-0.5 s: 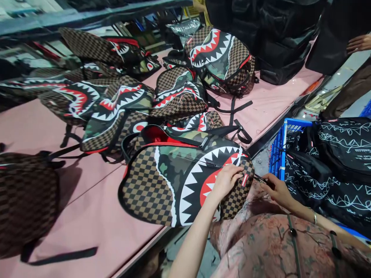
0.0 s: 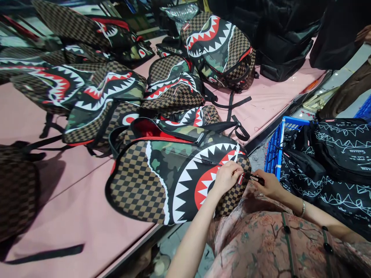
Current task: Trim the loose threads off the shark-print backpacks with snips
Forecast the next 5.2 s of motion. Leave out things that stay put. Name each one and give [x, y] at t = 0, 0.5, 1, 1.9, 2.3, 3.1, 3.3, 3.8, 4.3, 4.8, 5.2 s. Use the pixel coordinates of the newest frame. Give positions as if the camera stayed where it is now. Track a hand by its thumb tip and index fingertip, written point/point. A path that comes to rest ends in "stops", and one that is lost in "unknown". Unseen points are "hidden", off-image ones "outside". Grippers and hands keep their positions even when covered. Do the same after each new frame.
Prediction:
checkered shark-print backpack: [179, 178] [179, 176] [181, 180] [178, 184] [177, 183] [175, 189] [173, 190] [168, 192] [168, 190] [166, 191] [165, 192]
red-handled thread snips: [255, 179] [260, 168] [259, 194] [261, 165] [251, 162] [245, 164] [244, 166] [242, 180] [244, 155] [244, 156] [244, 165]
left hand: [241, 171]/[242, 174] [223, 170]/[221, 165] [239, 184]/[239, 187] [259, 211]/[259, 200] [240, 193]/[242, 193] [235, 190]/[239, 192] [233, 193]/[237, 194] [229, 197]/[234, 199] [232, 196]/[237, 199] [229, 198]/[234, 200] [227, 199]/[233, 201]
right hand: [253, 182]/[253, 179] [258, 171]/[256, 168] [254, 191]/[257, 192] [261, 168]/[258, 164] [253, 166]/[247, 164] [246, 168]/[244, 168] [244, 170]/[242, 172] [245, 184]/[242, 185] [247, 162]/[246, 161] [247, 164]/[247, 163] [244, 168]/[243, 168]

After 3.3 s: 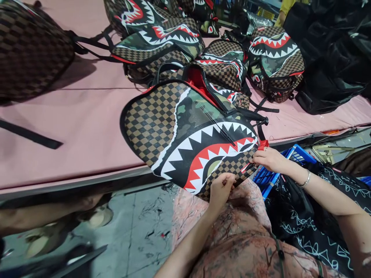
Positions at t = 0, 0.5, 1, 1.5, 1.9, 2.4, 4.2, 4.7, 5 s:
checkered shark-print backpack: [189, 137] [185, 136] [186, 135] [184, 135] [183, 135] [180, 136] [208, 153] [216, 152] [225, 151]
red-handled thread snips: [256, 158] [250, 168] [261, 148] [262, 149] [256, 156] [249, 160] [256, 133] [251, 166] [248, 185]
left hand: [234, 176]/[235, 181] [230, 177]/[232, 182] [232, 178]/[233, 184] [229, 178]/[231, 184] [226, 177]/[230, 184] [224, 178]/[228, 184] [156, 174]/[168, 169] [156, 200]/[92, 160] [234, 145]/[242, 117]
right hand: [255, 161]/[250, 163] [251, 173]/[246, 173] [261, 155]/[261, 154] [261, 156]/[261, 156] [255, 160]/[254, 159] [248, 164]/[248, 163] [256, 138]/[257, 135] [252, 162]/[249, 164] [250, 176]/[247, 178]

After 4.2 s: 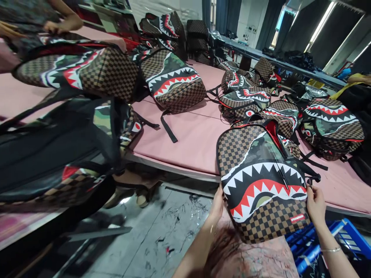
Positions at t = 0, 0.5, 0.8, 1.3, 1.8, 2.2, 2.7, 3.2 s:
checkered shark-print backpack: [264, 184] [284, 187] [283, 189] [293, 185] [302, 183] stops
red-handled thread snips: [310, 183] [298, 216] [290, 238] [325, 207] [320, 160] [320, 156] [321, 154] [315, 148]
left hand: [225, 183]/[230, 183] [276, 203]/[278, 173] [306, 188]/[319, 169] [302, 147]/[300, 141] [303, 142]/[299, 145] [305, 143]/[301, 146] [305, 146]/[301, 147] [302, 141]/[298, 145]
right hand: [310, 188]/[310, 185] [303, 212]/[296, 212] [295, 227]/[289, 229] [327, 206]/[320, 203] [320, 159]/[316, 161] [320, 155]/[319, 156] [321, 153]/[320, 154] [317, 149]/[314, 150]

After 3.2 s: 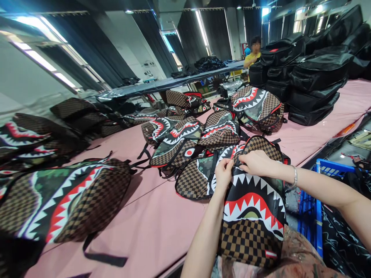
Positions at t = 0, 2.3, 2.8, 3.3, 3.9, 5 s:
checkered shark-print backpack: [254, 204] [281, 176] [220, 228] [245, 207] stops
red-handled thread snips: [241, 163] [325, 147] [194, 269] [238, 251] [246, 220] [236, 222]
right hand: [241, 165]/[243, 164] [302, 179]/[292, 168] [200, 269]/[188, 263] [229, 242]/[226, 247] [240, 215]/[237, 209] [233, 227]/[232, 222]

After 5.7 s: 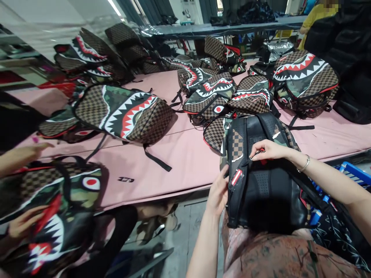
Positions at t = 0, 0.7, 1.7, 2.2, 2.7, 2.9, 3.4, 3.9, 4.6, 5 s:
checkered shark-print backpack: [264, 171] [260, 170] [258, 172] [254, 175] [253, 175] [253, 176] [255, 177] [257, 175] [261, 173] [265, 175]
red-handled thread snips: [257, 153] [249, 155] [243, 166] [249, 151] [242, 156] [242, 158] [242, 168] [260, 177] [254, 182] [255, 178]
left hand: [228, 177]/[229, 165] [239, 189]/[233, 173] [241, 190]/[235, 173] [230, 191]/[230, 173] [233, 191]/[233, 173] [235, 191]/[234, 171] [242, 185]/[239, 169] [236, 182]/[237, 186] [230, 182]/[231, 186] [224, 188]/[218, 179]
right hand: [252, 161]/[252, 159] [246, 164]/[246, 163] [240, 178]/[239, 173] [247, 160]/[242, 153] [244, 163]/[240, 162] [244, 166]/[240, 163] [244, 173]/[239, 171] [263, 181]/[257, 176] [258, 187]/[253, 183] [244, 175]/[249, 179]

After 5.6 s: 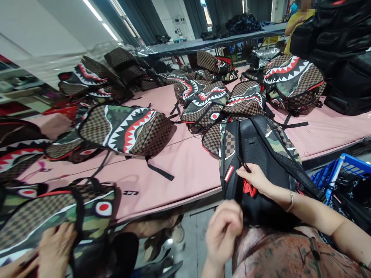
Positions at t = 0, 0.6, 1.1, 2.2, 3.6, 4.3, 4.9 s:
red-handled thread snips: [247, 172] [239, 133] [246, 161] [245, 176] [249, 178] [241, 165] [221, 160]
left hand: [234, 212]/[236, 223] [234, 190]/[224, 177] [234, 186]/[223, 175] [236, 190]/[226, 178] [231, 189]/[222, 179] [226, 189]/[217, 177] [219, 185]/[220, 180]
right hand: [237, 170]/[241, 175] [231, 134]/[237, 137] [251, 164]/[246, 160] [247, 177]/[243, 174] [251, 180]/[247, 177] [236, 171]/[234, 165] [214, 165]/[216, 162]

